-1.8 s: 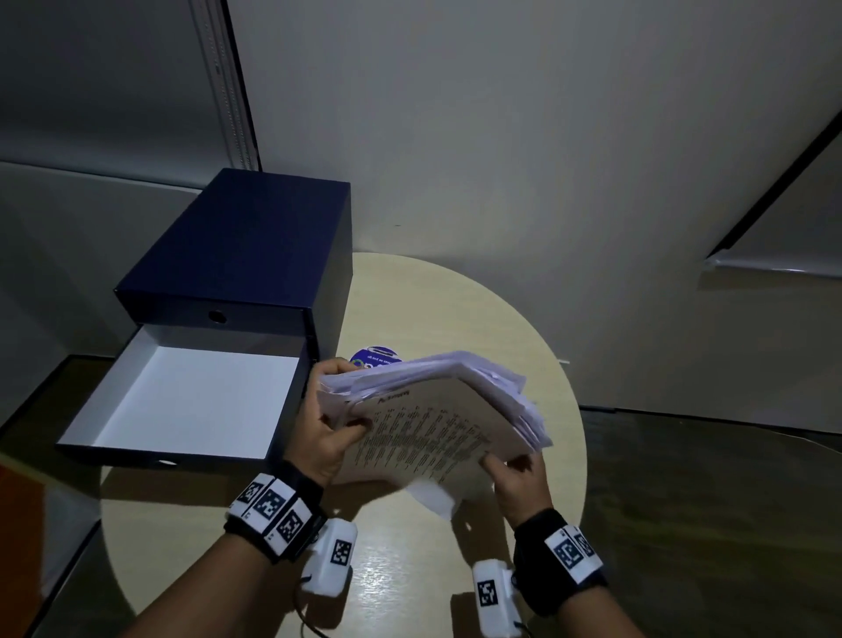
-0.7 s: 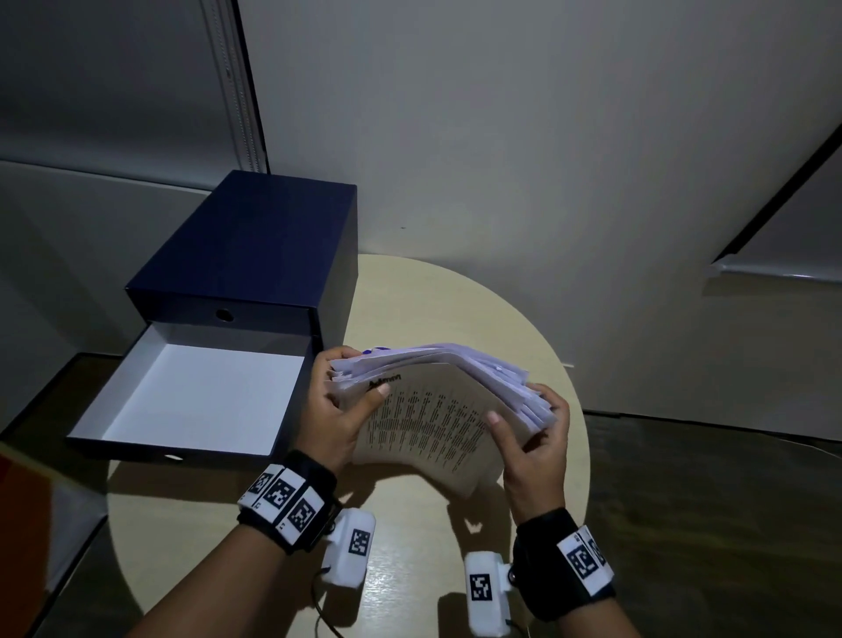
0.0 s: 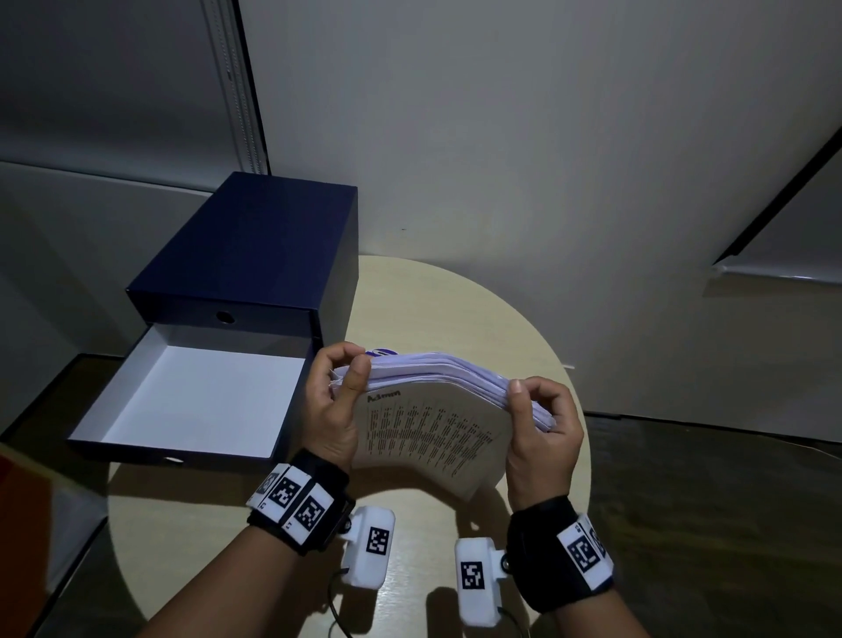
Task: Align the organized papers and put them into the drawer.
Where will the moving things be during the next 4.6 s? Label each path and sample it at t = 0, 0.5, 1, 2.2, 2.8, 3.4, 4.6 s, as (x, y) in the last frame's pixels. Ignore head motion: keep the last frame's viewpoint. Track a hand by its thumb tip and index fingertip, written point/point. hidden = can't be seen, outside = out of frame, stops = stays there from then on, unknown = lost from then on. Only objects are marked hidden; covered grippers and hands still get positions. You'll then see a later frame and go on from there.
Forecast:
stack of printed papers: (434, 418) (437, 421) (437, 422) (439, 429) (457, 418) (440, 445) (446, 438)
left hand: (364, 360)/(363, 355) (351, 353)/(362, 352) (379, 372)/(358, 343) (398, 392)/(420, 371) (356, 396)/(348, 370) (359, 440)/(353, 422) (355, 398)/(357, 401)
right hand: (521, 387)/(519, 390) (526, 379)/(523, 392) (522, 381)/(524, 388) (470, 377)/(455, 336) (535, 428)/(540, 415) (515, 485)/(520, 458) (545, 425)/(543, 430)

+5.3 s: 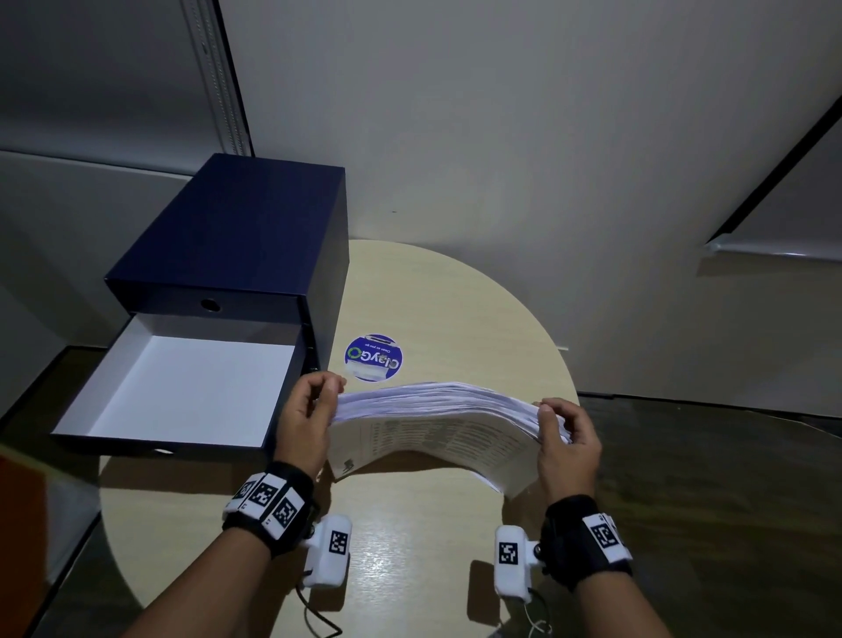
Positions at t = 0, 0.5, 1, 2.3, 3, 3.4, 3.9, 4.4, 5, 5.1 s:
stack of printed papers: (441, 424) (441, 412) (436, 432) (430, 438) (431, 440) (415, 435) (417, 421) (425, 400) (415, 404) (415, 406)
left hand: (340, 381)/(341, 377) (358, 398)/(346, 388) (338, 434)/(340, 414) (340, 399)/(341, 400) (351, 428)/(322, 387) (342, 436)/(342, 417) (380, 386)/(380, 354) (370, 380)/(349, 344) (365, 369)/(350, 335) (354, 345)/(347, 330)
right hand: (544, 410)/(543, 405) (509, 440)/(543, 399) (526, 451)/(532, 427) (532, 417)/(533, 424) (540, 416)/(538, 416) (496, 399)/(504, 388) (472, 394)/(456, 378) (485, 395)/(489, 372) (471, 404)/(501, 353) (473, 388)/(509, 347)

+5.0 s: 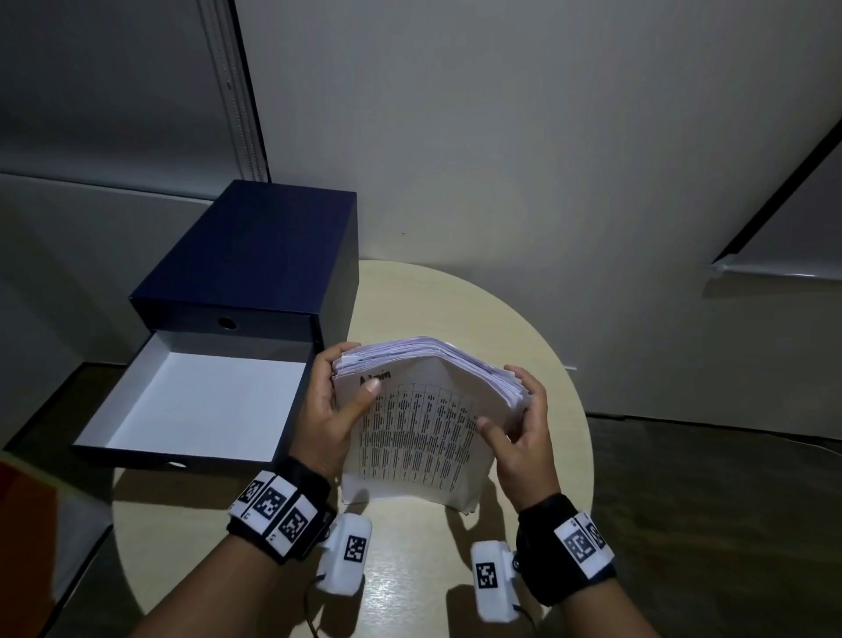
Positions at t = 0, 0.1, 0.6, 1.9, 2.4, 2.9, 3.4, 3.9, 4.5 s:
left hand: (375, 386)/(361, 352) (365, 363)/(359, 348) (348, 352)/(361, 357) (375, 387)/(361, 361) (378, 415)/(364, 371) (376, 402)/(356, 357) (359, 351)/(362, 359) (322, 312)/(346, 350) (373, 422)/(362, 388)
right hand: (479, 421)/(507, 371) (480, 405)/(515, 365) (506, 378)/(500, 389) (492, 402)/(505, 374) (473, 427)/(495, 384) (483, 419)/(508, 372) (500, 369)/(499, 376) (470, 418)/(473, 394) (472, 431)/(495, 393)

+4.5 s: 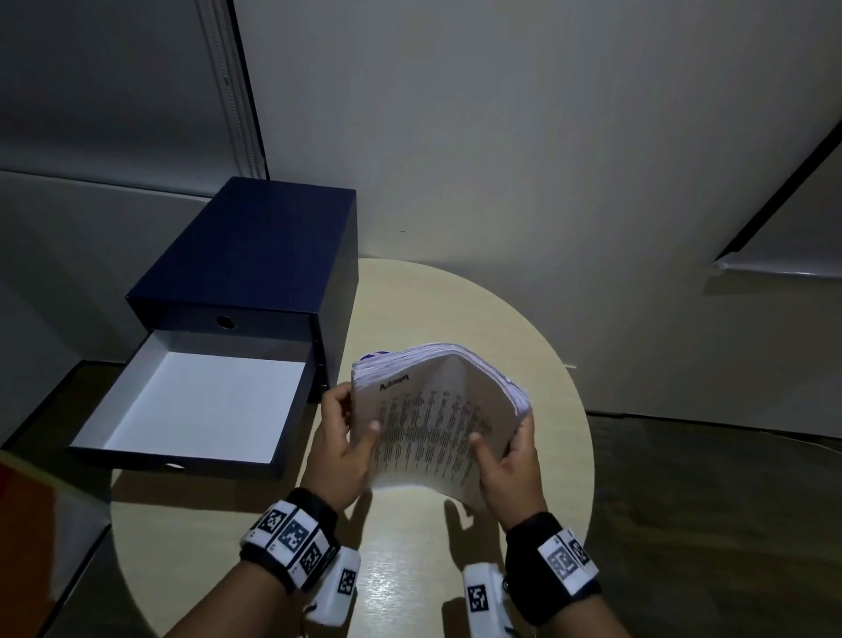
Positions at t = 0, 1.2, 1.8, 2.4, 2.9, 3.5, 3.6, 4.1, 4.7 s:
stack of printed papers: (432, 418) (433, 423) (433, 422) (435, 423) (460, 444) (467, 440) (456, 440) (444, 460) (442, 463)
left hand: (373, 422)/(362, 388) (369, 362)/(371, 362) (359, 361)/(374, 366) (383, 397)/(366, 367) (430, 407)/(458, 380) (365, 418)/(363, 398) (359, 420)/(357, 404) (360, 439)/(347, 421) (342, 416)/(350, 423)
right hand: (473, 431)/(496, 393) (513, 376)/(512, 382) (523, 380)/(511, 382) (499, 397)/(519, 370) (498, 401)/(485, 393) (571, 428)/(567, 424) (551, 457)/(545, 441) (526, 480)/(535, 457) (543, 449)/(548, 460)

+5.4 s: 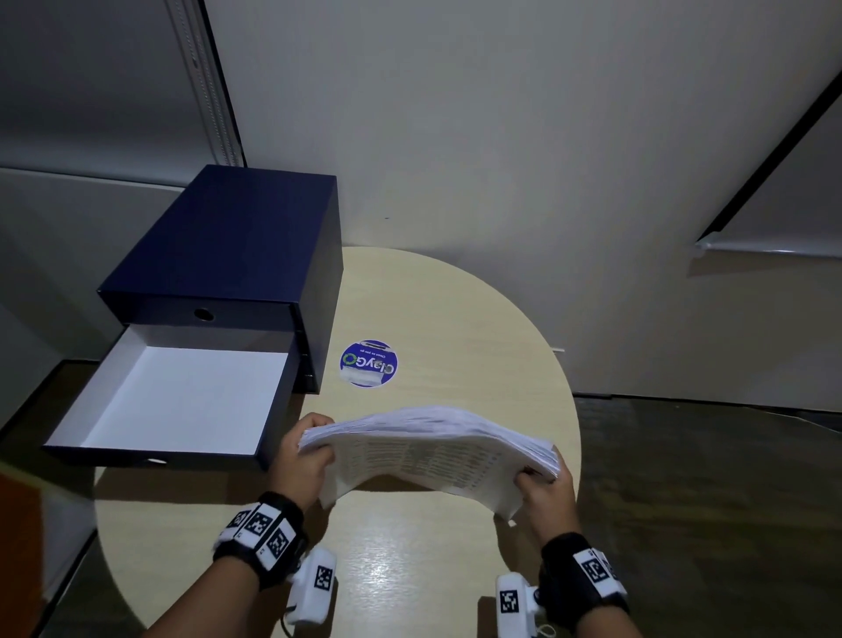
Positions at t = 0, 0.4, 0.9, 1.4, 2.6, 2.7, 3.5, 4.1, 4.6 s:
stack of printed papers: (429, 450) (427, 434) (421, 427) (421, 433) (412, 402) (413, 403) (408, 400) (412, 378) (407, 404)
left hand: (339, 452)/(339, 440) (335, 439)/(332, 431) (338, 440)/(338, 413) (332, 444)/(332, 410) (362, 390)/(350, 364) (365, 390)/(346, 364) (347, 342)/(342, 335) (350, 365)/(338, 347) (354, 411)/(332, 373)
right hand: (519, 478)/(519, 447) (512, 464)/(512, 444) (498, 454)/(503, 435) (496, 449)/(502, 432) (466, 409)/(473, 382) (464, 411)/(475, 384) (482, 349)/(479, 353) (471, 380)/(481, 360) (463, 396)/(466, 393)

